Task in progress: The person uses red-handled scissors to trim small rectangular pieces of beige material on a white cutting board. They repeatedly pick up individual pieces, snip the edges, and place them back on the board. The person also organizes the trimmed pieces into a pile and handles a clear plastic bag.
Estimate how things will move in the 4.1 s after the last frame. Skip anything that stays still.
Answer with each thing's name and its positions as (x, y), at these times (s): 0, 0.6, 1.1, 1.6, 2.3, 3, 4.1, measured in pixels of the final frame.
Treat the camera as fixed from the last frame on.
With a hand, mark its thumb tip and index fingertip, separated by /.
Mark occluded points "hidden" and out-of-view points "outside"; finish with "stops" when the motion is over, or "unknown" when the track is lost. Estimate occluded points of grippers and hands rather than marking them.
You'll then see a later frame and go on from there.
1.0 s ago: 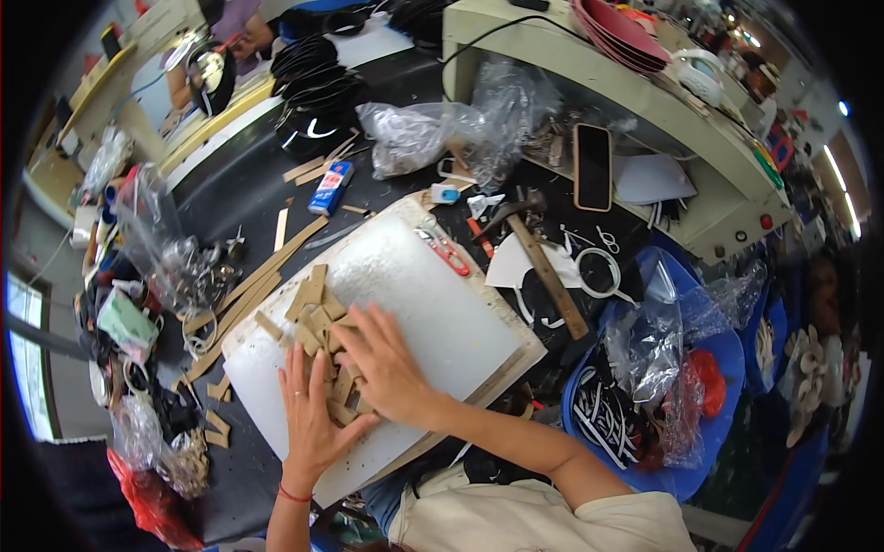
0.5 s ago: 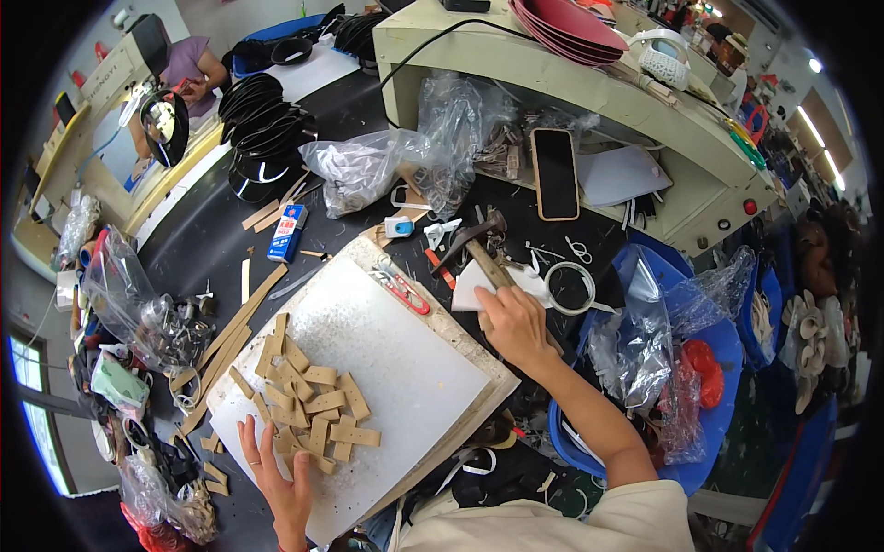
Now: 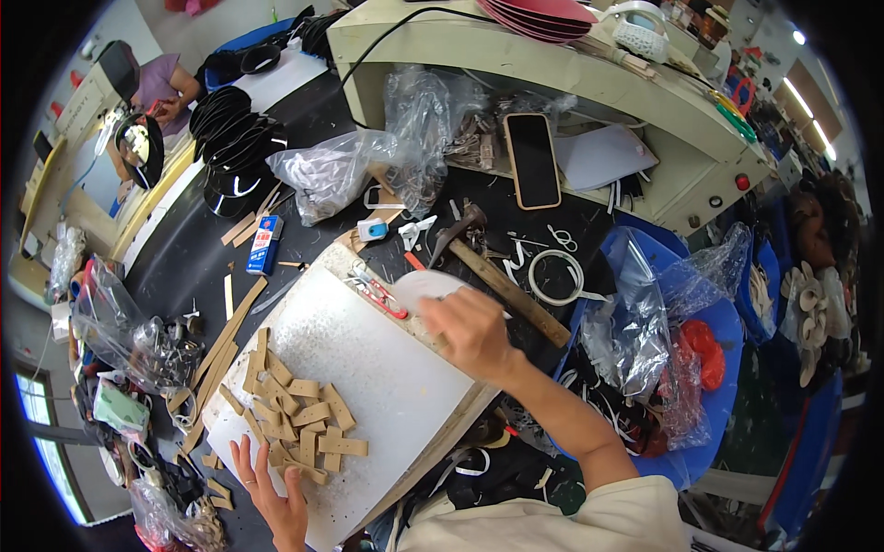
white curved paper template: (423, 290) (431, 196) stops
clear plastic bag: (159, 513) (159, 513) (159, 513) (159, 513) (159, 513) (195, 521) (191, 515)
pile of beige rectangular pieces: (291, 414) (291, 414) (291, 414) (291, 414) (278, 411) (315, 390) (313, 407)
small beige piece with metal buckle: hidden (456, 356) (458, 365) (358, 468) (290, 518) hidden hidden
left hand: (284, 469)/(263, 445) (277, 493)/(250, 477) (278, 542)/(256, 532) (350, 519)/(338, 499) (297, 530)/(280, 519) (182, 520)/(183, 517) (280, 533)/(272, 530)
right hand: (433, 318)/(426, 308) (450, 367)/(458, 334) (465, 379)/(450, 360) (378, 472)/(356, 462) (287, 479)/(276, 467) (266, 423)/(249, 415) (366, 431)/(356, 416)

